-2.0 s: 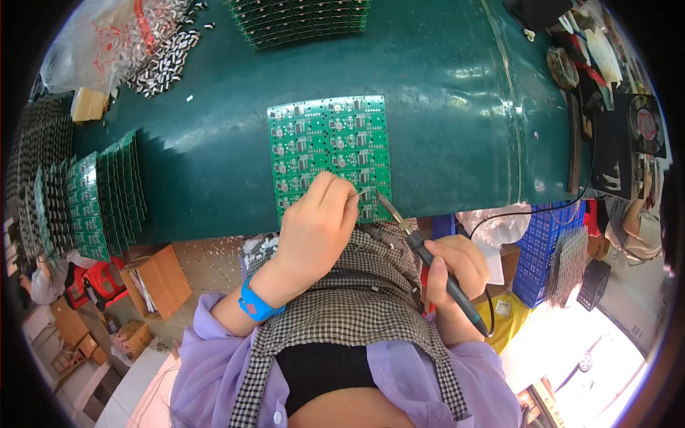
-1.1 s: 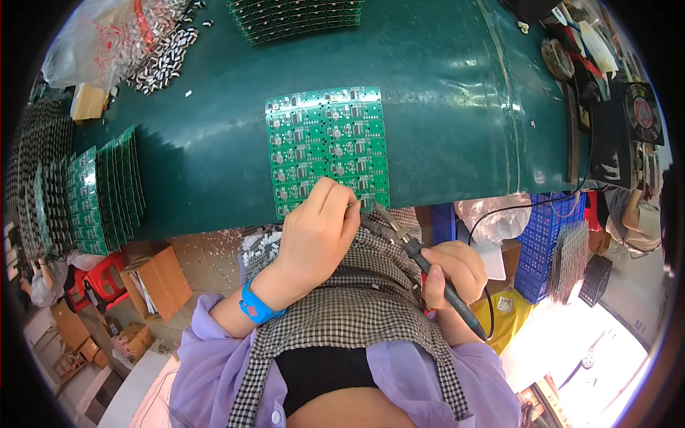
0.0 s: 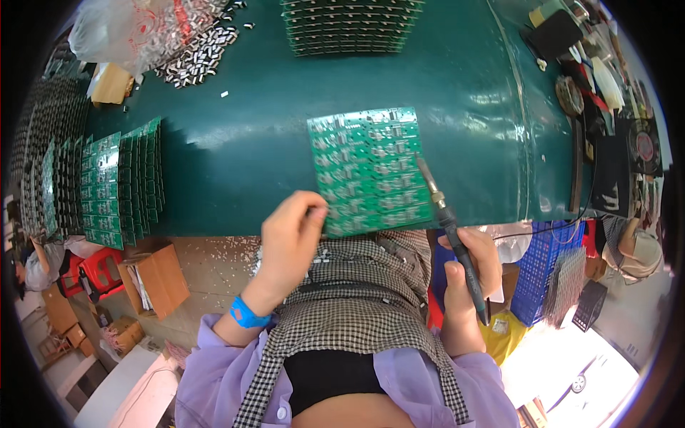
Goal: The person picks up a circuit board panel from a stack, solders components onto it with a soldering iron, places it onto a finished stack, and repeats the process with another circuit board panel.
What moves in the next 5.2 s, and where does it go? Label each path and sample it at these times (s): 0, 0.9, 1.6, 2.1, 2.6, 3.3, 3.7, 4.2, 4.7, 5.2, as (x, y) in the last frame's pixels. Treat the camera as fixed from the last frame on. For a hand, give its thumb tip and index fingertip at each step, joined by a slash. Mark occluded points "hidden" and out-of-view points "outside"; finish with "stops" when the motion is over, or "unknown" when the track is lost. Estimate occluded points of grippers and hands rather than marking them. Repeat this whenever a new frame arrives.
soldering iron: (451, 228) (407, 173) (410, 190) (412, 200) (412, 210) (416, 223) (417, 232) (418, 241) (421, 251) (430, 264)
thin solder wire: hidden (340, 136) (344, 148) (349, 156) (348, 164) (354, 183) (355, 194) (357, 204) (360, 214) (362, 224)
left hand: (317, 209)/(315, 207) (330, 148)/(328, 143) (332, 160)/(332, 151) (339, 165)/(337, 158) (343, 175)/(342, 168) (345, 190)/(343, 185) (345, 202)/(345, 196) (348, 207)/(352, 204) (353, 219)/(353, 212) (353, 232)/(352, 226)
right hand: (439, 261)/(457, 237) (415, 180)/(414, 165) (422, 195)/(419, 182) (426, 208)/(423, 194) (423, 216)/(420, 202) (429, 228)/(426, 219) unknown

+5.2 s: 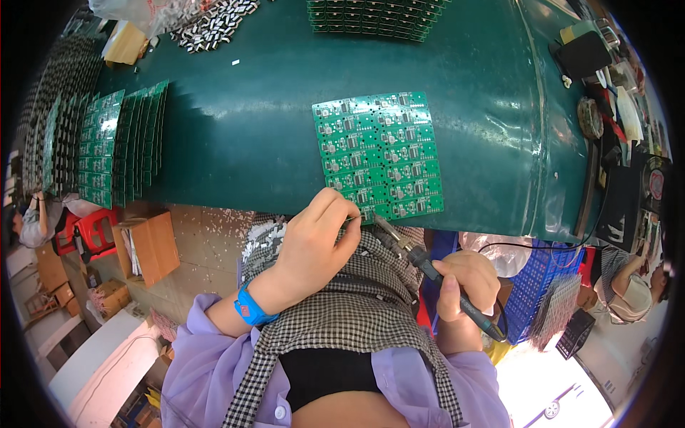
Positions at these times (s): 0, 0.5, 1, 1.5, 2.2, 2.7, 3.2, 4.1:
soldering iron: (428, 267) (420, 270) (478, 211) (409, 116) outside (496, 196) (448, 202) (430, 185)
green circuit board panel: (379, 156) (379, 156) (375, 155) (126, 121) (110, 138) (91, 149) stops
green circuit board panel: outside outside outside outside outside (392, 192) (361, 212) (357, 223)
left hand: (352, 221)/(352, 215) (354, 222)/(355, 218) (326, 211)/(314, 189) (87, 186)/(91, 159) (81, 199)/(79, 189) (297, 199)/(281, 185) (291, 204)/(292, 197) (288, 213)/(296, 204)
right hand: (441, 273)/(438, 262) (431, 278)/(429, 266) (457, 224)/(470, 189) (372, 54)/(365, 17) outside (454, 205)/(460, 195) (413, 216)/(419, 207) (402, 225)/(407, 199)

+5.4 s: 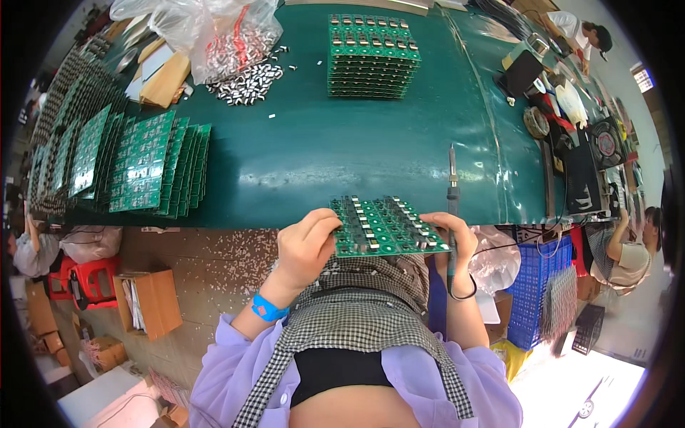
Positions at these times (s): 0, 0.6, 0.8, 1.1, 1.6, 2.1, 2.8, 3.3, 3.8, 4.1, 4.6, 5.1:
soldering iron: (453, 208) (448, 209) (448, 209) (447, 209) (446, 210) (447, 211) (446, 211) (447, 209) (444, 209) (439, 209) stops
green circuit board panel: (385, 226) (381, 233) (381, 234) (380, 234) (380, 235) (380, 236) (380, 235) (380, 231) (374, 229) (368, 227) stops
left hand: (325, 232)/(331, 221) (335, 227)/(351, 208) (330, 225)/(353, 207) (338, 226)/(350, 205) (330, 229)/(353, 213) (331, 240)/(359, 224) (342, 250)/(360, 235) (327, 247)/(333, 232) (321, 239)/(325, 232) (326, 213)/(342, 185) (331, 210)/(350, 195) (331, 212)/(345, 198)

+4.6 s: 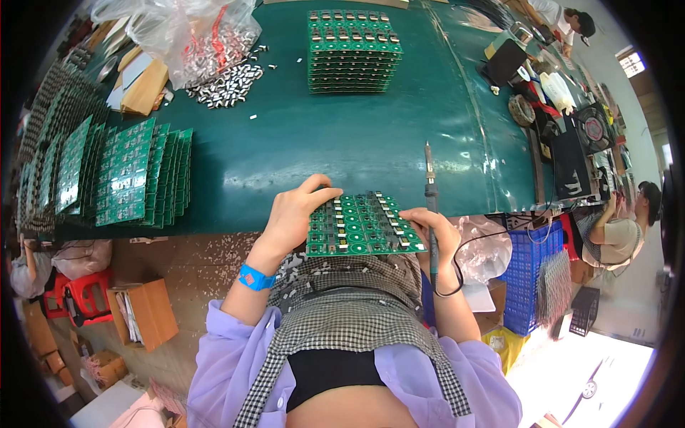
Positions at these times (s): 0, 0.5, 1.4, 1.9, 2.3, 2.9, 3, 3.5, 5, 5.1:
soldering iron: (431, 203) (428, 203) (422, 204) (390, 170) (401, 176) (420, 193) (436, 179) (428, 173) (421, 180) (420, 182)
green circuit board panel: (362, 225) (358, 225) (359, 231) (356, 239) (357, 238) (365, 221) (362, 192) (366, 171) stops
left hand: (321, 209)/(339, 192) (320, 211)/(335, 196) (297, 243)/(307, 236) (299, 260)/(306, 252) (297, 258)/(305, 250) (308, 228)/(307, 223) (310, 203)/(303, 199) (260, 186)/(267, 189) (366, 160)/(369, 151) (367, 163)/(369, 152)
right hand: (409, 219)/(412, 214) (407, 220)/(410, 213) (406, 224)/(409, 216) (378, 198)/(380, 181) (385, 207)/(389, 190) (397, 218)/(407, 203) (399, 206)/(414, 191) (409, 201)/(414, 182) (422, 184)/(422, 172) (422, 187)/(422, 174)

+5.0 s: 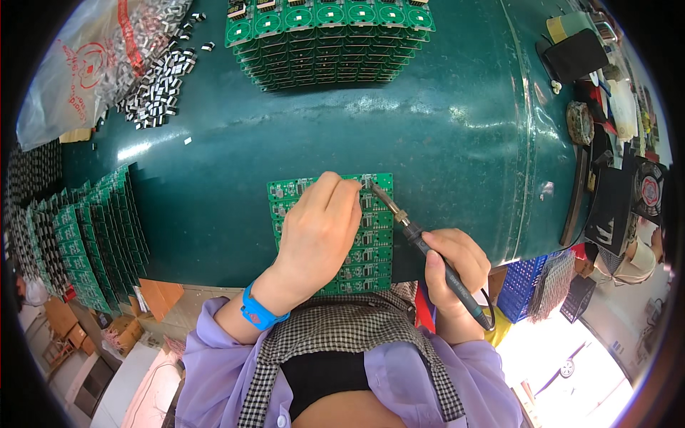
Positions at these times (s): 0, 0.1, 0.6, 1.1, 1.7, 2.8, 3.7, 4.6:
soldering iron: (423, 245) (422, 246) (425, 262) (418, 264) (421, 275) (417, 276) (417, 292) (414, 301)
thin solder wire: (364, 187) (365, 188) (363, 200) (365, 204) (359, 217) (362, 220) (362, 235) (363, 246)
left hand: (350, 198)/(355, 188) (353, 200)/(356, 188) (349, 211)/(352, 202) (352, 214)/(357, 207) (348, 227)/(351, 219) (349, 231)/(352, 228) (350, 244)/(353, 239) (349, 254)/(353, 251)
right hand: (424, 248)/(428, 236) (423, 252)/(426, 238) (428, 266)/(431, 251) (421, 269)/(423, 255) (428, 280)/(427, 268) (421, 280)/(422, 267) (425, 295)/(425, 283) (422, 306)/(421, 293)

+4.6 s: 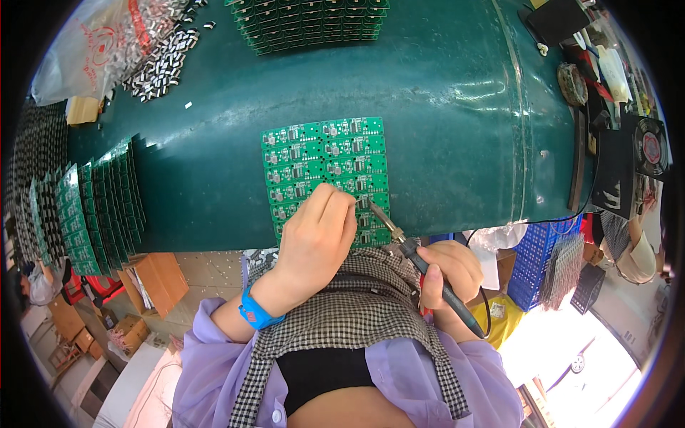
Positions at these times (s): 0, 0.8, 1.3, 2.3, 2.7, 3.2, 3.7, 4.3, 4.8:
soldering iron: (417, 258) (417, 274) (416, 284) (427, 270) (420, 285) (415, 286) (426, 259) (364, 189) (361, 193)
thin solder wire: (360, 200) (363, 217) (362, 229) (356, 211) (360, 229) (364, 233) (195, 164) (295, 133) (301, 138)
left hand: (346, 210)/(349, 204) (349, 227)/(354, 219) (350, 231)/(352, 228) (344, 219)/(346, 215) (343, 239)/(344, 235) (353, 242)/(355, 237) (197, 179)/(197, 170) (288, 145)/(284, 142) (292, 147)/(291, 143)
right hand: (427, 263)/(425, 248) (424, 279)/(422, 265) (423, 287)/(421, 275) (434, 272)/(432, 260) (428, 286)/(426, 276) (422, 289)/(420, 279) (418, 272)/(430, 258) (371, 194)/(369, 179) (366, 198)/(366, 182)

